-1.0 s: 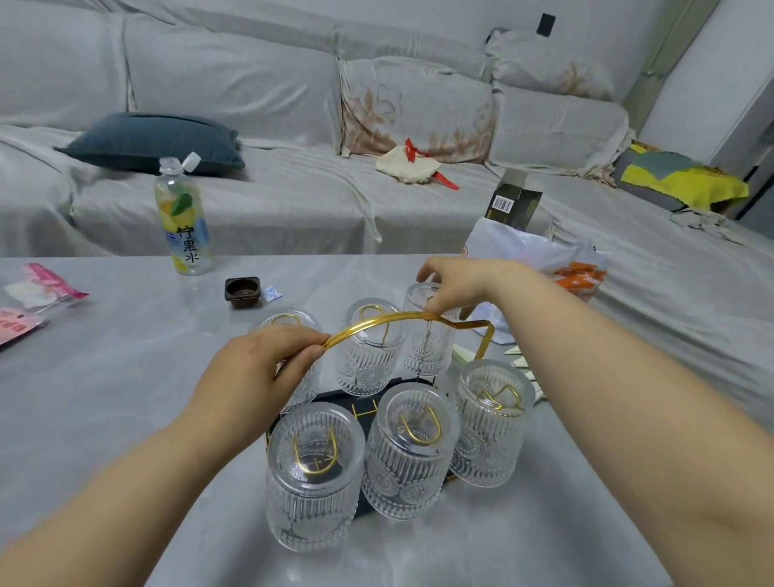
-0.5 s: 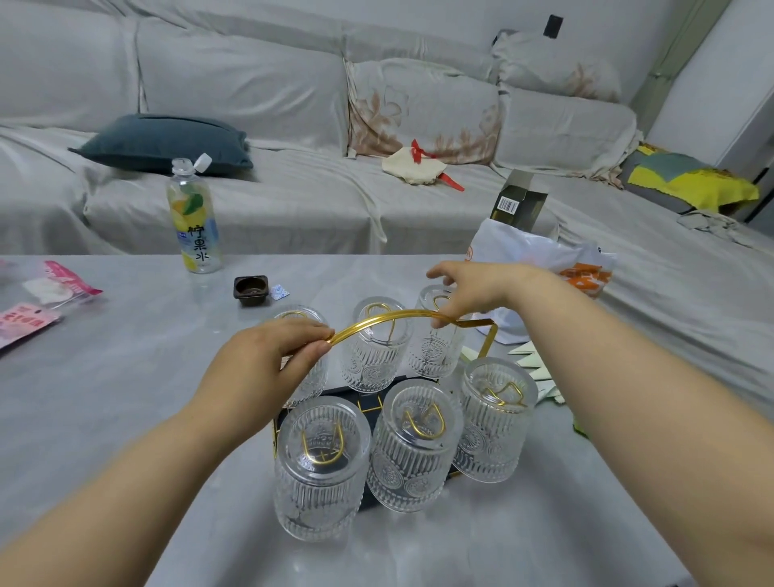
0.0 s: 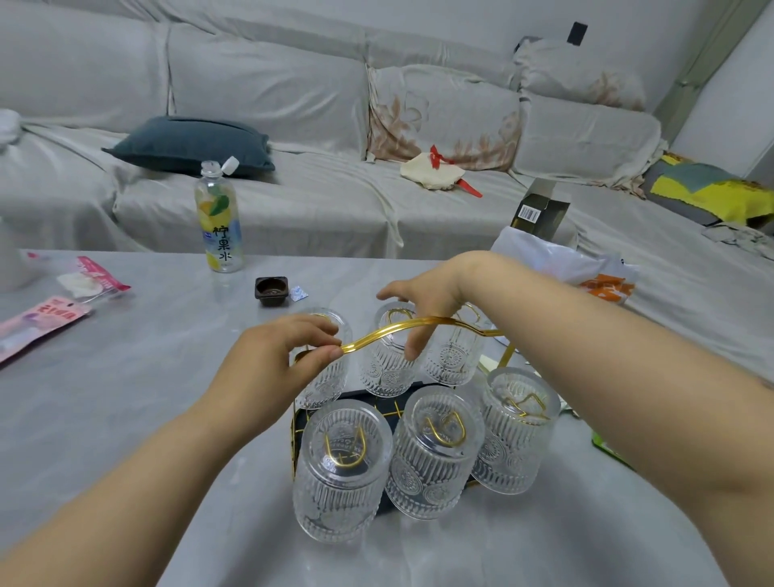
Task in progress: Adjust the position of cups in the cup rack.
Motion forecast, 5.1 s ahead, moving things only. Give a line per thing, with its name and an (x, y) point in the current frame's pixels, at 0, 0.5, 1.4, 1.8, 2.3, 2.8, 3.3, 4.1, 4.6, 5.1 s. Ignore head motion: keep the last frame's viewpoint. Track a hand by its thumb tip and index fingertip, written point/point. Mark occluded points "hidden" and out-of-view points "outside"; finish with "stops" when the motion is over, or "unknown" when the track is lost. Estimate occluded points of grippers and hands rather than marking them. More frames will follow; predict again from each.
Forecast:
left hand: (341, 349)/(345, 343) (341, 348)/(343, 343) (288, 358)/(303, 288) (315, 359)/(323, 292) (306, 354)/(314, 285) (325, 361)/(332, 321) (246, 422)/(251, 385) outside stops
right hand: (400, 357)/(375, 292) (396, 339)/(371, 292) (398, 317)/(388, 319) (392, 314)/(388, 320) (395, 313)/(390, 317) (398, 310)/(398, 312) (488, 380)/(480, 358) (523, 443)/(595, 409) (492, 429)/(566, 368) (490, 434)/(558, 370)

